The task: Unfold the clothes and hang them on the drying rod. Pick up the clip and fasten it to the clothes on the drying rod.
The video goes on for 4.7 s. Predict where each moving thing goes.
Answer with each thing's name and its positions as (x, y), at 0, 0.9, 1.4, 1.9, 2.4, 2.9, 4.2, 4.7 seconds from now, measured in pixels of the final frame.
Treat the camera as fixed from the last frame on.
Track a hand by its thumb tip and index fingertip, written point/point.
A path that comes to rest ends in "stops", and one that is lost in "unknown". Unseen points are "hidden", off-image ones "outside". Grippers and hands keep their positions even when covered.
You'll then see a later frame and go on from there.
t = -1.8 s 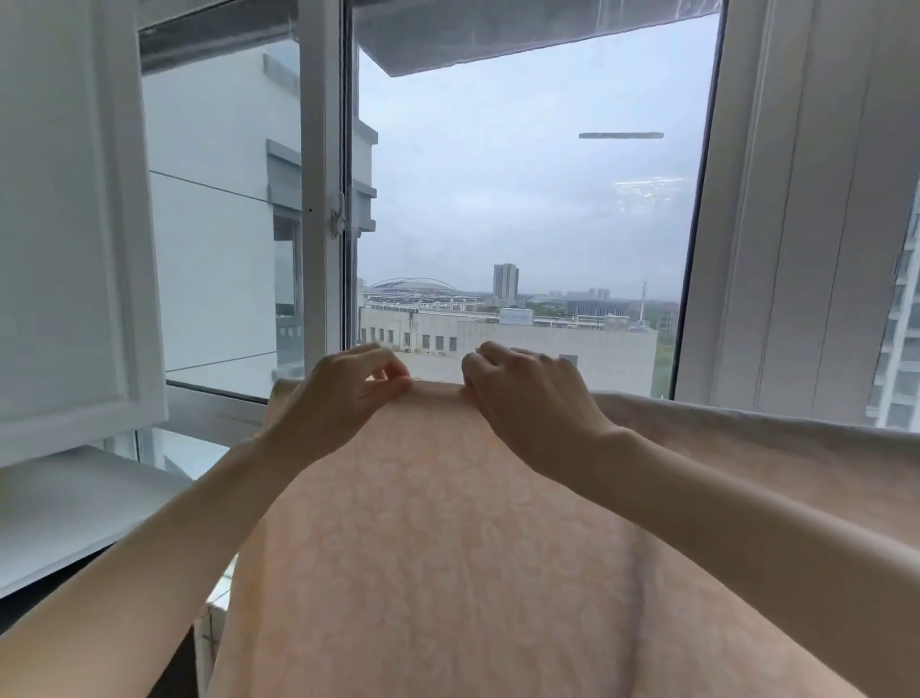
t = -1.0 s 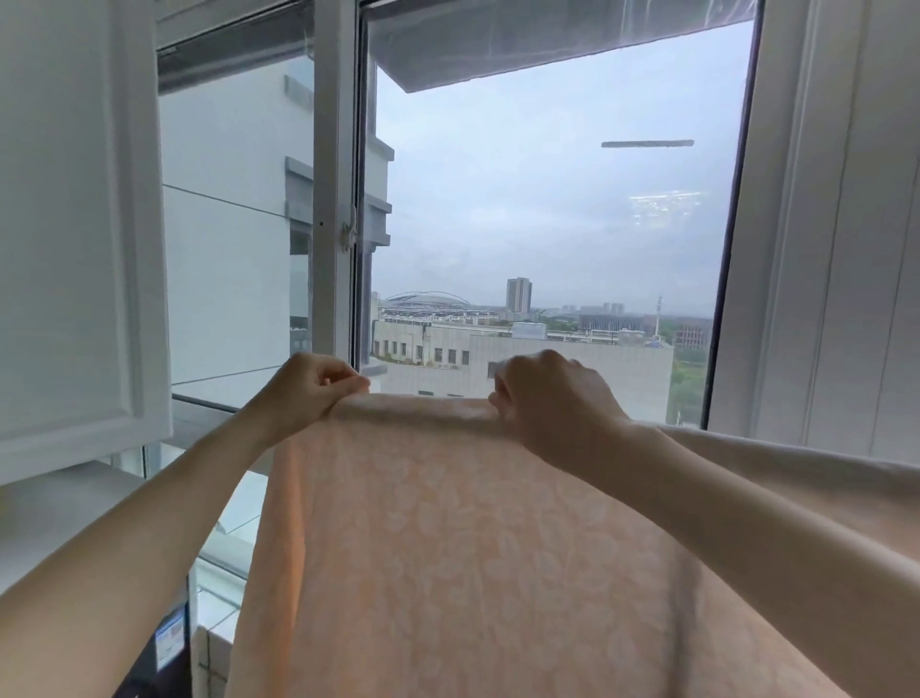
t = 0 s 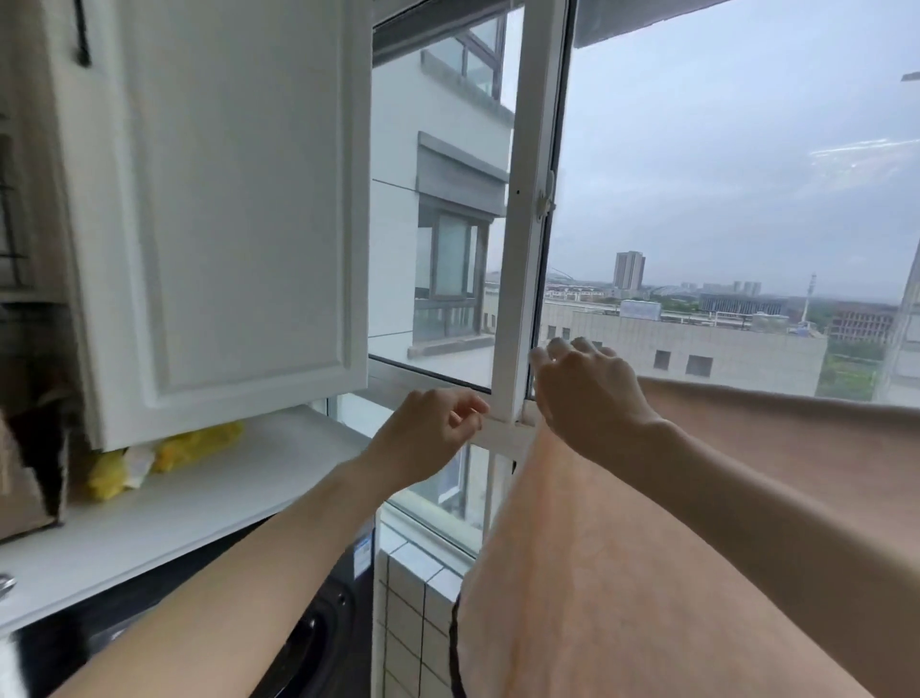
peach leaf-patterned sheet: (676, 554) hidden hidden hidden hidden hidden outside outside
left hand: (479, 413)/(488, 410) outside outside outside outside outside outside outside
right hand: (537, 380)/(538, 359) (110, 551)/(122, 539) outside outside outside outside outside outside

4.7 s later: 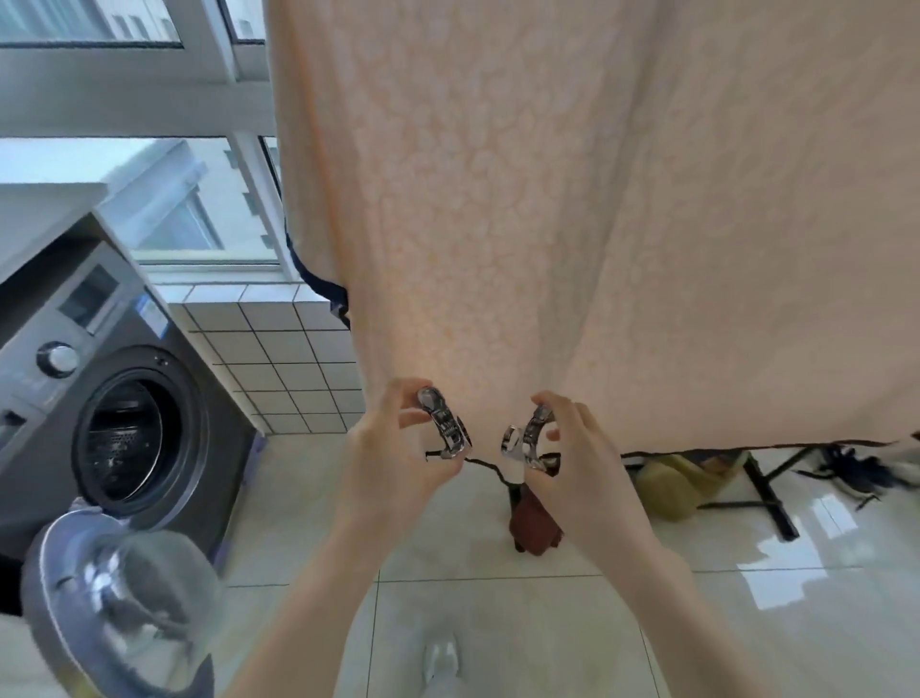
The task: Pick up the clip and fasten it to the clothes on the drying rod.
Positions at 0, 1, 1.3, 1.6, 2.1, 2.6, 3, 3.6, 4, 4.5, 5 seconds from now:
metal spring clip: (446, 425) (498, 26) outside outside outside outside outside outside outside outside hidden
metal spring clip: (529, 439) (585, 56) outside outside outside outside outside outside outside outside outside
left hand: (470, 456)/(435, 398) (523, 57)/outside outside outside outside outside outside outside outside outside outside
right hand: (532, 465)/(530, 394) (574, 70)/outside outside outside outside outside outside outside outside outside outside

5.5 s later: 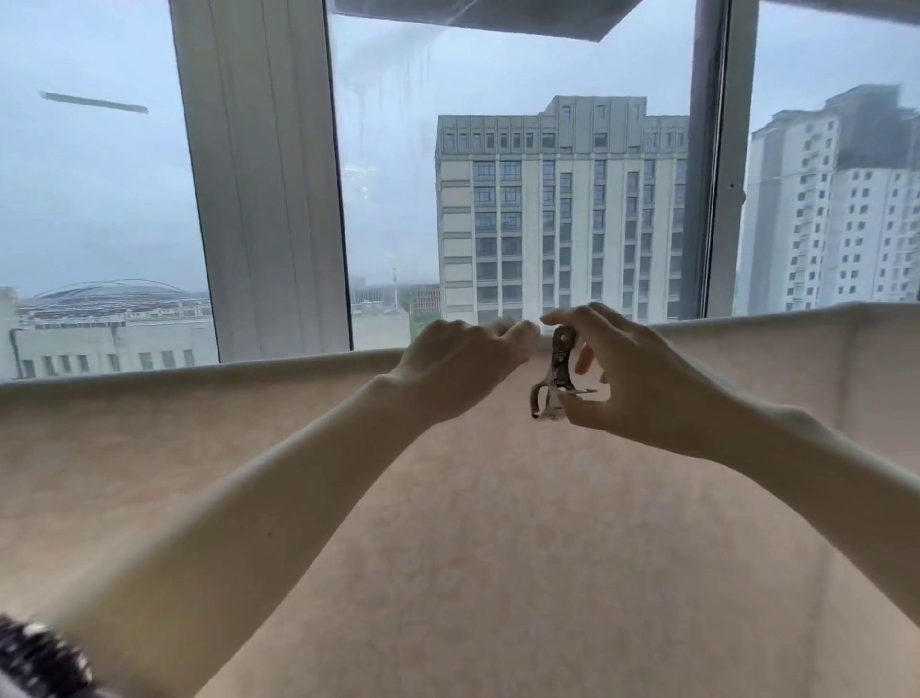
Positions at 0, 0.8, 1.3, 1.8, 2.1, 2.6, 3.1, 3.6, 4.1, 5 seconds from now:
peach leaf-patterned sheet: (474, 518) (474, 518) (474, 518) (474, 518) (474, 518) (914, 422) outside (888, 426) (884, 430) (860, 424)
metal spring clip: (555, 379) (908, 371) outside outside outside outside outside outside outside outside
left hand: (529, 348)/(533, 316) (748, 316)/(724, 313) (845, 310)/(817, 306) (882, 298)/(852, 307) outside/(916, 294) outside outside/(918, 289) (893, 296)/(890, 298) (899, 318)/(891, 306) (890, 323)/(876, 313)
right hand: (548, 401)/(538, 317) (910, 402)/(910, 341) outside outside outside outside outside outside outside outside

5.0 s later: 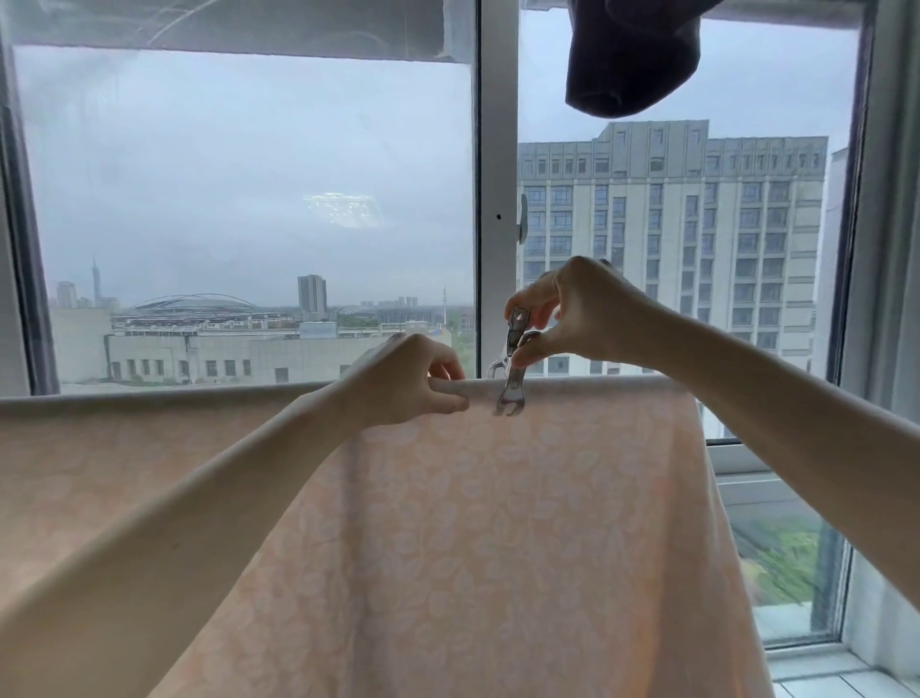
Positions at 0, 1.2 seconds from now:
peach leaf-patterned sheet: (374, 547) (324, 619)
left hand: (470, 405)/(463, 390) (389, 384)/(391, 372)
right hand: (507, 369)/(501, 321) (518, 359)/(513, 299)

